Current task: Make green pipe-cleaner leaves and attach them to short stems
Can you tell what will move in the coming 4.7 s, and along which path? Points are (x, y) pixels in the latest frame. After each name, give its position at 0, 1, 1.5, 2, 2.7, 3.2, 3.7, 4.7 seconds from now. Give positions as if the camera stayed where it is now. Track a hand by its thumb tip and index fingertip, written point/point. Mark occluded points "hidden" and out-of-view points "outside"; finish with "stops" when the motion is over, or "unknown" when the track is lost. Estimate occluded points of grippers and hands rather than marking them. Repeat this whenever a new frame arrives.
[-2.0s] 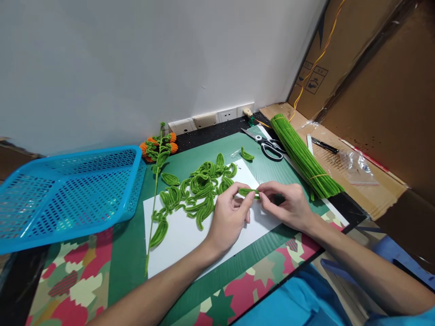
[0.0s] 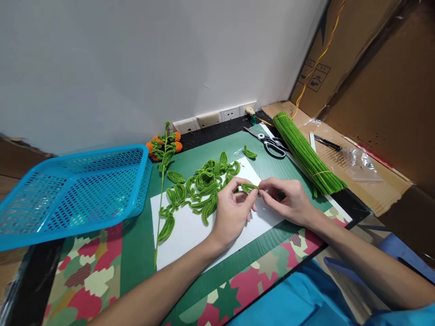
green pipe-cleaner leaf: (252, 189) (267, 190) (266, 188) (268, 188) (268, 190) (263, 182) (266, 186) (261, 192)
left hand: (261, 189)/(253, 187) (270, 196)/(266, 200) (273, 200)/(272, 195) (273, 200)/(274, 196) (272, 198)/(274, 199) (265, 191)/(264, 198) (266, 193)/(272, 200) (262, 189)/(256, 191)
right hand: (262, 193)/(258, 193) (273, 187)/(269, 178) (272, 186)/(267, 172) (272, 183)/(271, 172) (273, 182)/(270, 182) (273, 182)/(271, 169) (267, 185)/(268, 186) (263, 190)/(261, 189)

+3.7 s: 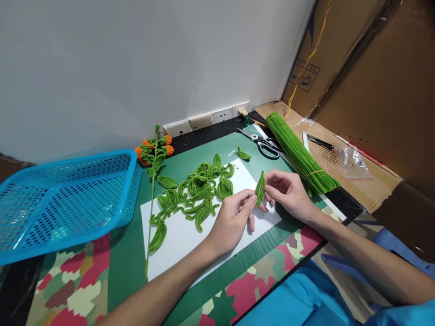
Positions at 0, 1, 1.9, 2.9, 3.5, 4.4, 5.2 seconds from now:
green pipe-cleaner leaf: (260, 189) (255, 195) (254, 192) (254, 190) (253, 196) (255, 196) (252, 190)
left hand: (261, 196)/(267, 204) (256, 193)/(251, 195) (256, 194)/(251, 188) (253, 191)/(248, 190) (251, 190)/(250, 184) (251, 190)/(250, 186) (250, 187)/(245, 185)
right hand: (261, 189)/(263, 189) (257, 194)/(255, 192) (259, 194)/(253, 194) (260, 190)/(255, 184) (256, 194)/(246, 193) (258, 191)/(251, 192) (259, 191)/(253, 186)

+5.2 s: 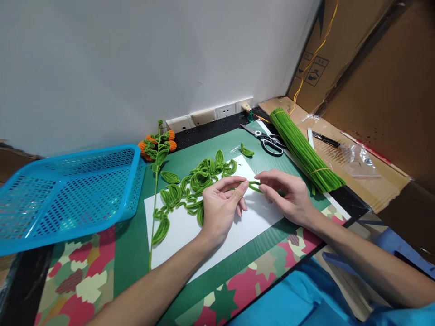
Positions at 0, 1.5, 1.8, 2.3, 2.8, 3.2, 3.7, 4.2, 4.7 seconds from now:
left hand: (252, 184)/(247, 181) (252, 183)/(250, 187) (253, 184)/(248, 190) (260, 190)/(253, 185) (257, 188)/(253, 188) (255, 186)/(252, 188) (252, 184)/(250, 186) (254, 184)/(250, 185) (259, 190)/(256, 193)
right hand: (261, 188)/(255, 182) (262, 184)/(258, 188) (260, 187)/(254, 188) (262, 190)/(257, 193) (253, 195)/(256, 195) (251, 198)/(255, 194) (254, 192)/(252, 193) (252, 193)/(248, 194) (249, 199)/(259, 201)

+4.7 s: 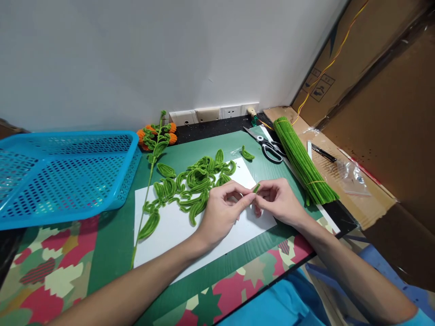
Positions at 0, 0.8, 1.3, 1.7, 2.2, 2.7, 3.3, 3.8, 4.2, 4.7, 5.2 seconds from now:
green pipe-cleaner leaf: (254, 191) (249, 194) (249, 195) (248, 192) (247, 192) (252, 196) (253, 201) (254, 199) (252, 191) stops
left hand: (257, 195)/(253, 197) (254, 189)/(249, 191) (254, 190)/(249, 191) (253, 189)/(248, 186) (251, 185)/(247, 181) (254, 188)/(248, 190) (254, 190)/(247, 194) (254, 188)/(250, 192) (249, 185)/(250, 185) (249, 185)/(249, 185) (247, 185)/(247, 187)
right hand: (246, 202)/(255, 206) (248, 199)/(252, 193) (251, 197)/(252, 195) (252, 190)/(250, 190) (251, 190)/(248, 191) (252, 194)/(255, 197) (252, 203)/(257, 199) (255, 194)/(252, 193) (255, 196)/(253, 186) (257, 195)/(251, 191) (258, 196)/(253, 201)

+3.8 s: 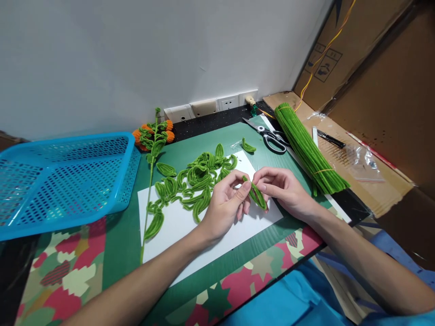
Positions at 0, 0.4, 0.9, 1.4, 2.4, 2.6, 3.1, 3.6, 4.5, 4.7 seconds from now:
green pipe-cleaner leaf: (256, 194) (253, 185) (255, 186) (254, 187) (260, 196) (259, 195) (254, 195) (256, 195) (255, 186) (258, 184)
left hand: (255, 182)/(251, 187) (250, 179)/(252, 179) (250, 179)/(251, 179) (248, 180)/(249, 181) (255, 185)/(257, 181) (254, 182)/(251, 179) (253, 183)/(251, 183) (256, 185)/(252, 183) (250, 179)/(243, 182) (251, 180)/(244, 185)

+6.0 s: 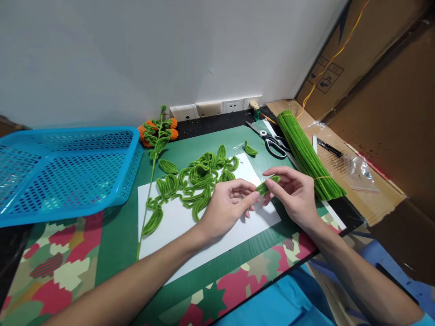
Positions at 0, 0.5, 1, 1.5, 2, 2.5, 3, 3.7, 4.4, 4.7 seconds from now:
green pipe-cleaner leaf: (267, 186) (266, 189) (260, 184) (251, 181) (235, 171) (239, 177) (236, 179) (241, 183) (240, 179) (241, 184)
left hand: (263, 194)/(260, 195) (267, 200)/(254, 202) (260, 188)/(255, 199) (255, 187)/(244, 198) (235, 177)/(232, 188) (237, 179)/(240, 197) (236, 181)/(244, 198) (243, 185)/(248, 205) (245, 183)/(248, 201) (250, 186)/(252, 206)
right hand: (265, 182)/(264, 176) (264, 179)/(261, 181) (263, 178)/(259, 175) (247, 171)/(250, 178) (240, 161)/(235, 156) (247, 172)/(231, 158) (239, 173)/(226, 168) (244, 175)/(235, 174) (246, 173)/(230, 166) (244, 186)/(230, 180)

